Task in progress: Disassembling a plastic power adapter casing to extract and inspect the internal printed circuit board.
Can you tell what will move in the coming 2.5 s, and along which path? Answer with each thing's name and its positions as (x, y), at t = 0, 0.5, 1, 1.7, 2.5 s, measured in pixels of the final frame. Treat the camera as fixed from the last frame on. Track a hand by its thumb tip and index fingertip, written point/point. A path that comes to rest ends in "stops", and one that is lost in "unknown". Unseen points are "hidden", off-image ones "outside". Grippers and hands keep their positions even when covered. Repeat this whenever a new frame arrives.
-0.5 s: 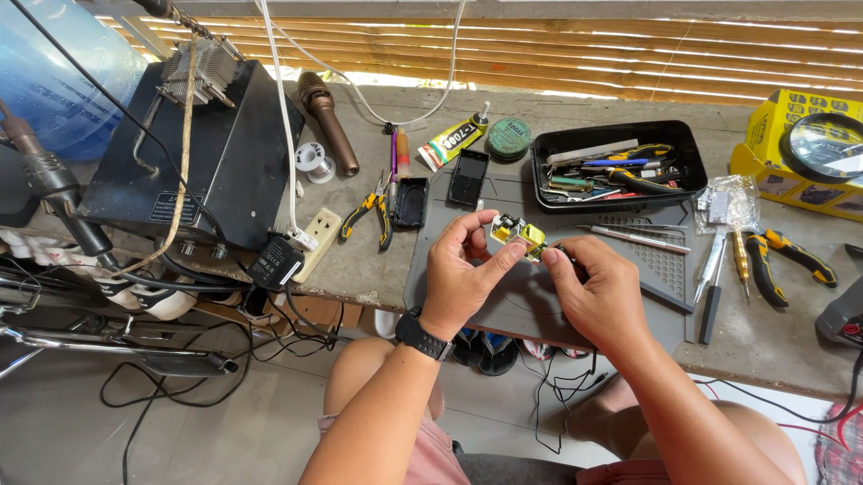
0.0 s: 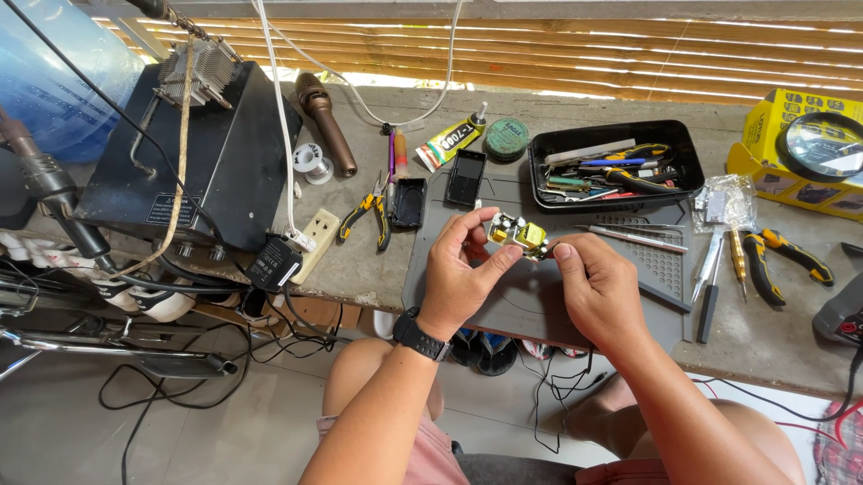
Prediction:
small circuit board with yellow transformer and attached black cord: (519, 234) (521, 232) (519, 235) (521, 272) (503, 277)
left hand: (519, 247)/(492, 210) (520, 248)/(497, 203) (525, 254)/(497, 209) (533, 300)/(488, 288) (531, 301)/(473, 289)
right hand: (566, 241)/(547, 252) (561, 240)/(548, 248) (560, 241)/(548, 249) (553, 241)/(544, 237) (531, 252)/(527, 232)

